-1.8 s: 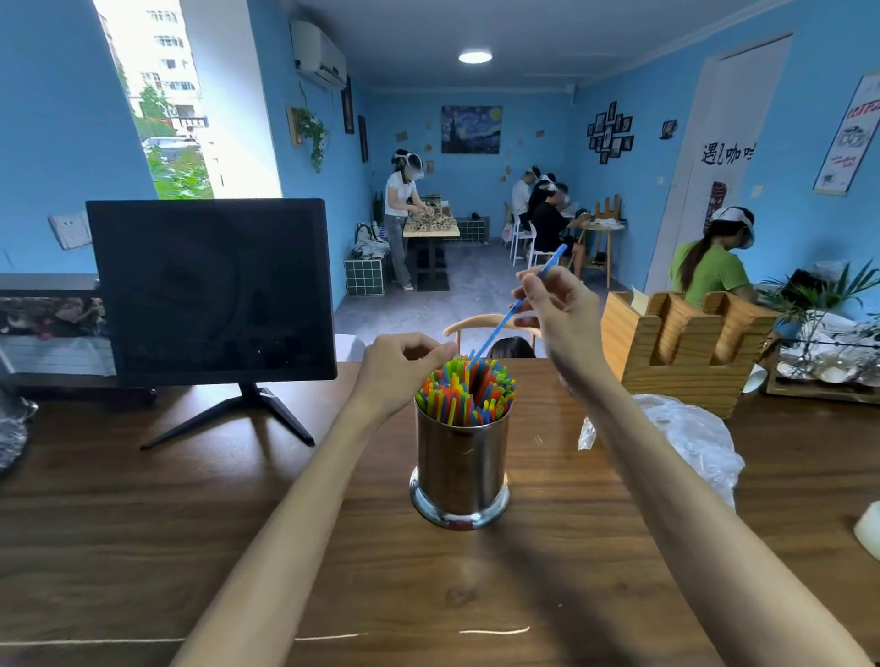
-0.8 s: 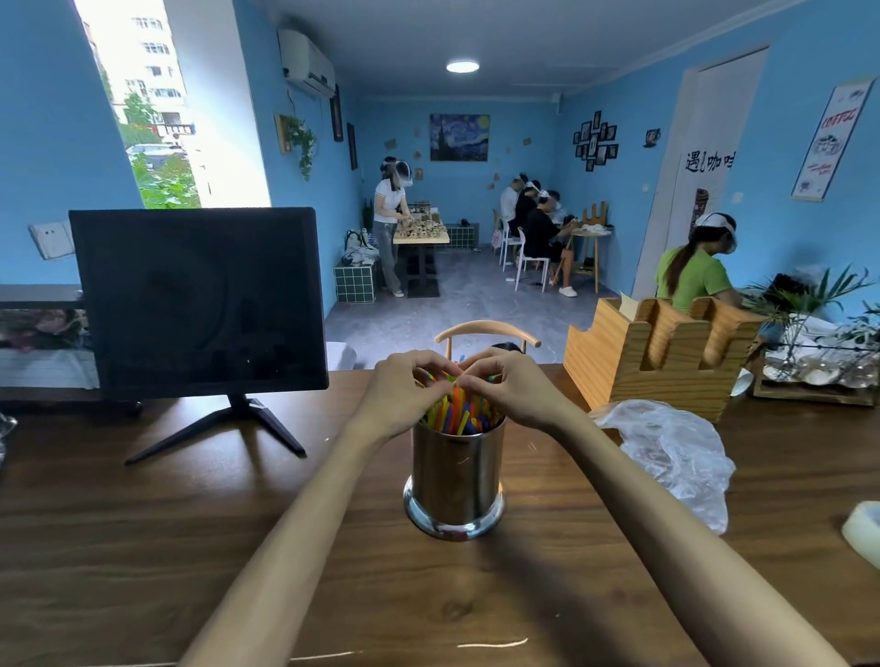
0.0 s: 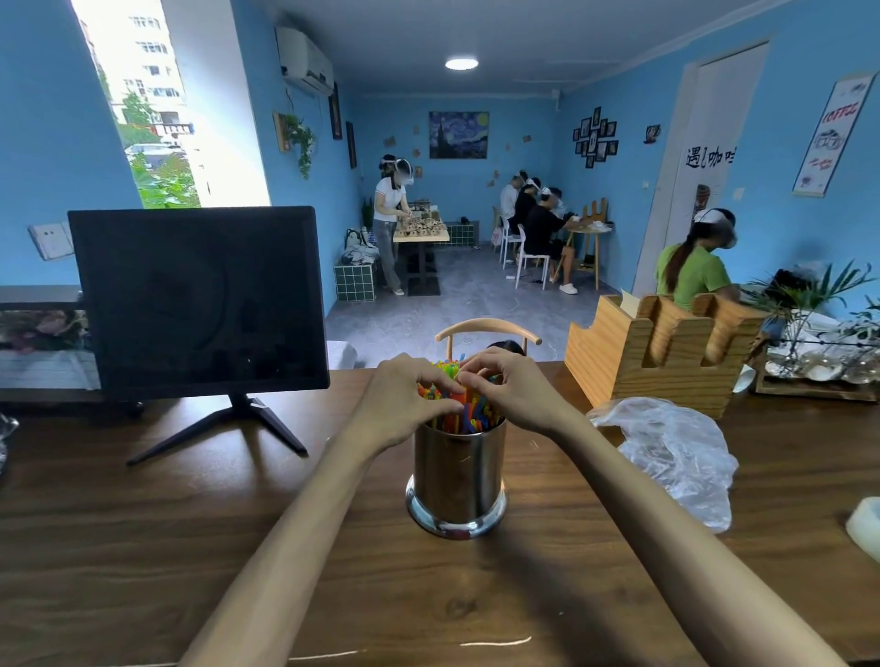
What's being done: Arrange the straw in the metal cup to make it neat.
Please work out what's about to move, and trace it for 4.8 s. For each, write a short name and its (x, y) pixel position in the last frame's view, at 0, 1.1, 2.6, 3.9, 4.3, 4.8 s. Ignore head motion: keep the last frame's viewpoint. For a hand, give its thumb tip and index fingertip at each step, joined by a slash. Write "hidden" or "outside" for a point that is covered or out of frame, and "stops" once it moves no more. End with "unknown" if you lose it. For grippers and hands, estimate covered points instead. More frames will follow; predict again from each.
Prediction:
red plastic straw: hidden hidden hidden hidden (443, 385) (443, 324)
left hand: (464, 405)/(465, 388) (398, 287)/(386, 281) (451, 378)/(457, 366) (458, 421)/(451, 405) (447, 352)/(454, 338) (398, 317)/(388, 315)
right hand: (461, 375)/(459, 377) (484, 341)/(477, 361) (457, 355)/(455, 375) (452, 406)/(460, 399) (460, 374)/(458, 382) (496, 330)/(495, 328)

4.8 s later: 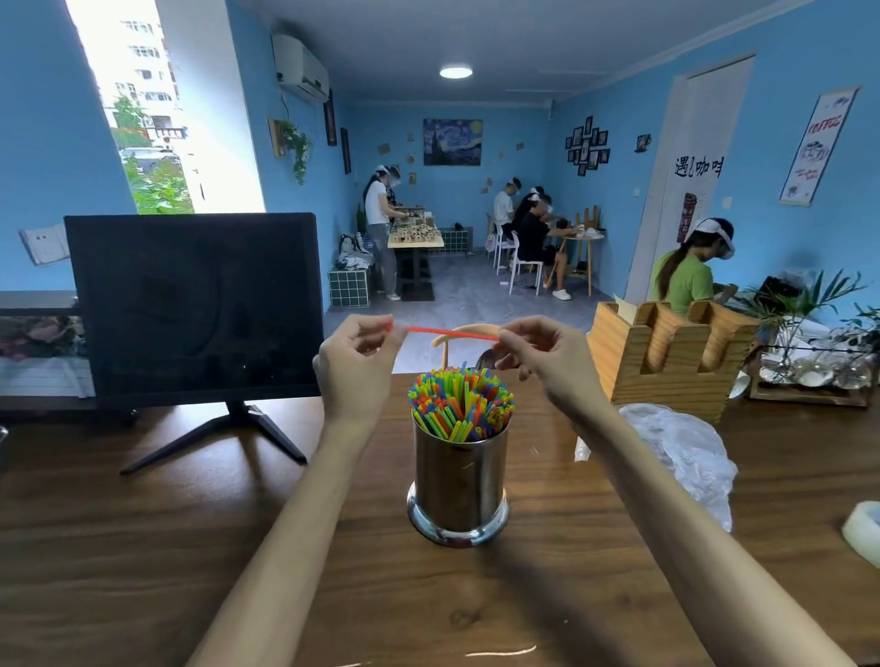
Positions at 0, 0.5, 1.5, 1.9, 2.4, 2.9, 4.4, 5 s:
red plastic straw: (447, 331) (488, 341) hidden hidden hidden hidden hidden hidden
green plastic straw: hidden hidden (436, 369) (435, 326) (490, 327) (495, 343) hidden hidden
left hand: (402, 325)/(392, 322) (469, 385)/(455, 391) (446, 322)/(439, 307) (392, 306)/(378, 304) (484, 427)/(464, 411) (471, 422)/(471, 410) (499, 431)/(479, 392) (467, 418)/(486, 388)
right hand: (500, 338)/(499, 336) (491, 321)/(510, 277) (474, 356)/(455, 368) (493, 349)/(487, 351) (509, 308)/(501, 299) (501, 309)/(504, 279) (466, 370)/(464, 363) (484, 370)/(475, 368)

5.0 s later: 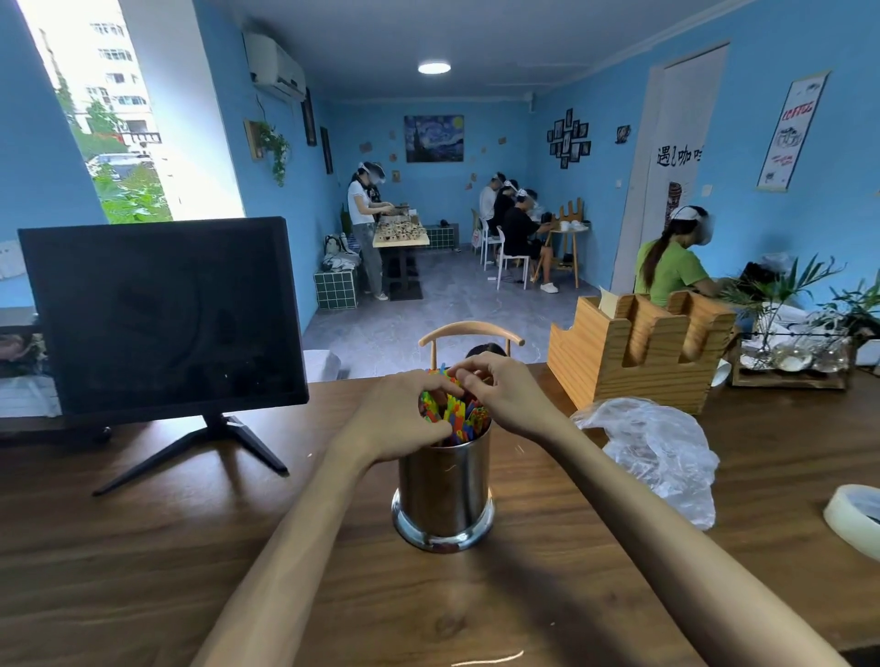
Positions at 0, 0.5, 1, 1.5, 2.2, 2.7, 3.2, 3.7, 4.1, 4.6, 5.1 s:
pair of yellow and green straws: hidden hidden hidden hidden (424, 327) (418, 311) (408, 315) (416, 354) hidden hidden hidden
left hand: (444, 423)/(463, 390) (448, 418)/(457, 398) (444, 418)/(453, 406) (443, 403)/(451, 386) (411, 293)/(401, 265) (354, 278)/(344, 270) (379, 268)/(363, 246) (417, 326)/(415, 301) (441, 389)/(436, 387) (437, 370)/(441, 361) (452, 385)/(451, 388)
right hand: (462, 371)/(453, 370) (457, 371)/(450, 376) (454, 371)/(449, 379) (450, 369)/(444, 384) (429, 374)/(427, 370) (479, 340)/(463, 343) (440, 382)/(445, 375) (457, 377)/(459, 388) (449, 402)/(446, 395) (454, 389)/(447, 384) (471, 292)/(468, 281)

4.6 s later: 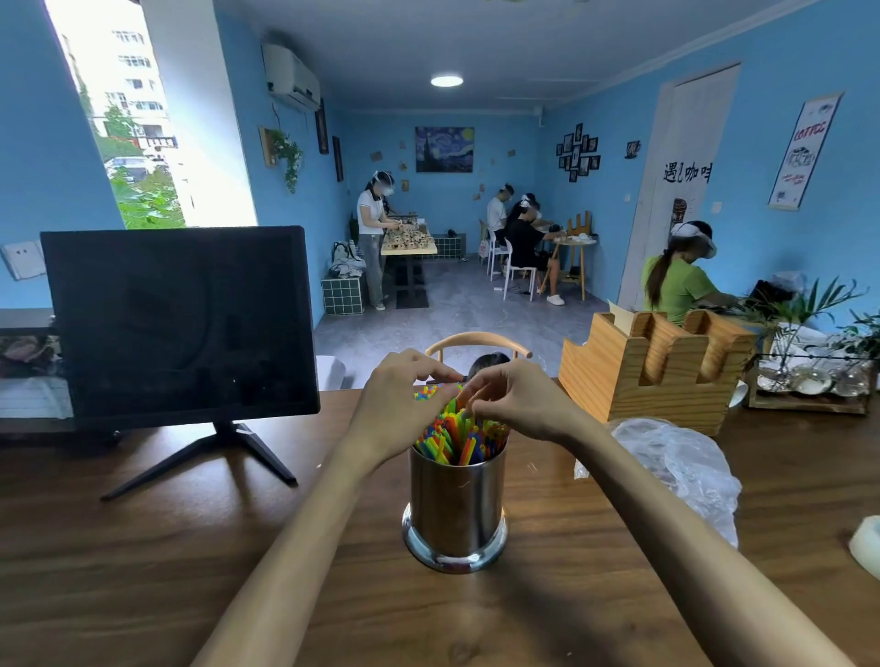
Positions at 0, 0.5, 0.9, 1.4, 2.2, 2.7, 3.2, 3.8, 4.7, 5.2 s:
yellow plastic straw: hidden (475, 360) (465, 330) (438, 339) hidden hidden hidden hidden hidden hidden
blue plastic straw: hidden hidden hidden hidden hidden hidden hidden (501, 298) (459, 360) hidden
left hand: (455, 386)/(460, 377) (471, 402)/(469, 405) (414, 344)/(406, 344) (384, 338)/(367, 341) (427, 386)/(430, 395) (441, 392)/(438, 392) (453, 375)/(452, 376) (467, 348)/(475, 353) (467, 370)/(461, 349) (471, 395)/(469, 393)
right hand: (472, 405)/(464, 400) (493, 308)/(491, 297) (535, 304)/(535, 306) (515, 337)/(516, 332) (460, 402)/(457, 399) (463, 398)/(461, 387) (454, 378)/(455, 390) (534, 249)/(520, 257) (480, 391)/(486, 390) (486, 372)/(485, 375)

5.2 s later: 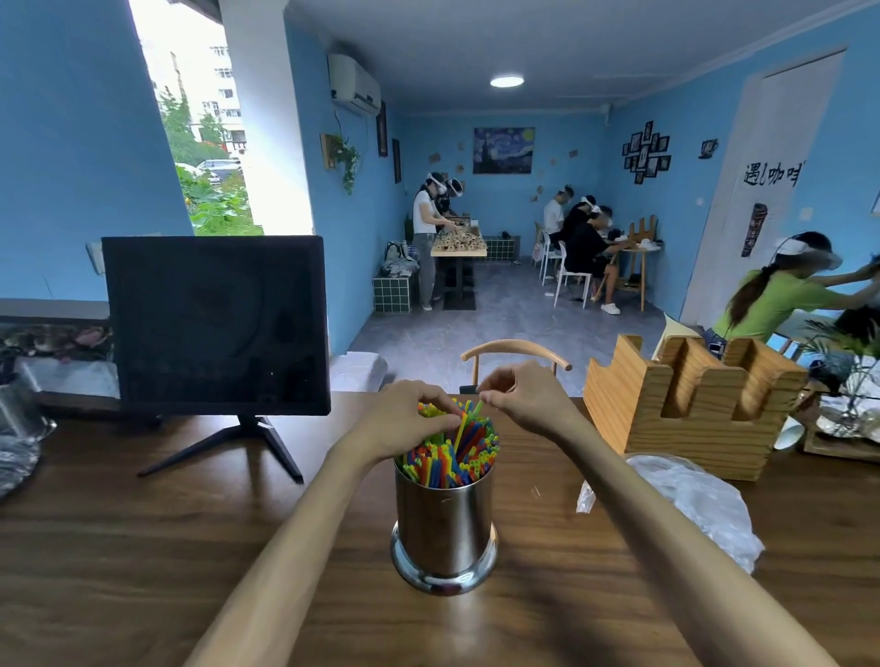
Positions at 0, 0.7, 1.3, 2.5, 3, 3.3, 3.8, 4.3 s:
green plastic straw: (473, 421) (472, 332) (413, 366) hidden hidden hidden hidden hidden
yellow plastic straw: hidden hidden hidden (463, 383) (463, 322) (408, 344) (433, 388) hidden
left hand: (459, 416)/(459, 414) (419, 373)/(420, 368) (400, 320)/(393, 302) (451, 400)/(451, 385) (414, 364)/(419, 352) (360, 326)/(366, 324) (439, 363)/(428, 349) (459, 413)/(454, 411)
right hand: (481, 392)/(480, 395) (526, 293)/(519, 282) (450, 444)/(436, 426) (471, 345)/(471, 355) (518, 280)/(508, 286) (480, 352)/(480, 362) (455, 383)/(456, 385) (458, 396)/(458, 407)

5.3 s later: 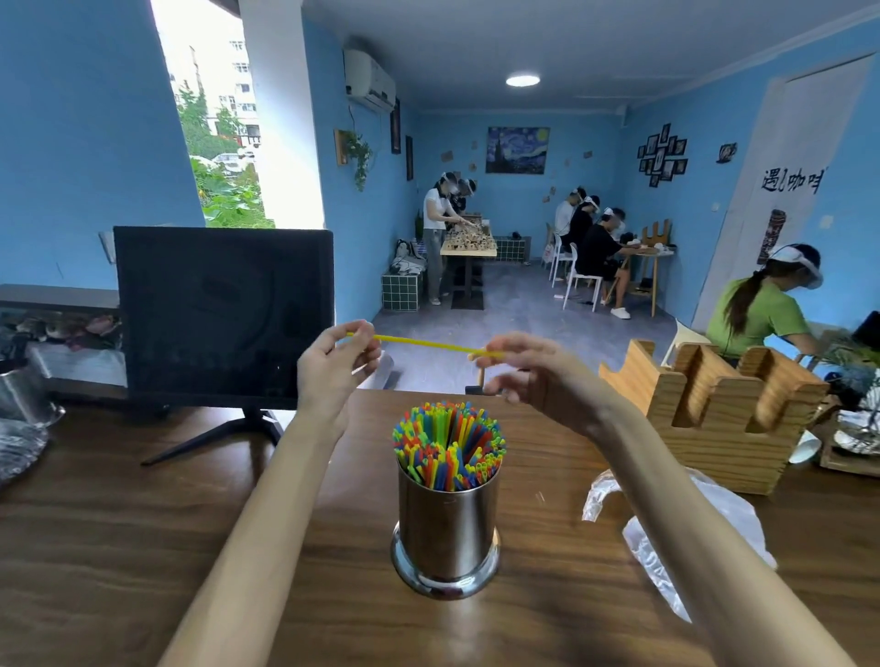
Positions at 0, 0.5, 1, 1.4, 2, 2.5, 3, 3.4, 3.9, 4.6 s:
yellow plastic straw: (436, 345) (433, 388) hidden hidden hidden hidden hidden hidden hidden hidden
yellow plastic straw: hidden hidden (461, 432) (472, 359) (432, 346) (441, 385) hidden hidden hidden hidden
blue plastic straw: hidden hidden hidden hidden hidden hidden hidden hidden (430, 365) (484, 350)
left hand: (369, 330)/(371, 328) (438, 366)/(431, 351) (452, 419)/(444, 416) (444, 381)/(441, 357) (373, 333)/(373, 322) (442, 345)/(434, 324) (436, 372)/(440, 376) (435, 396)/(430, 399) (433, 294)/(432, 299) (402, 388)/(424, 388)
right hand: (499, 360)/(488, 352) (469, 385)/(465, 385) (458, 397)/(460, 407) (487, 299)/(484, 311) (502, 367)/(497, 357) (457, 439)/(456, 442) (475, 395)/(464, 397) (475, 389)/(466, 392) (464, 387)/(456, 392) (487, 338)/(515, 273)

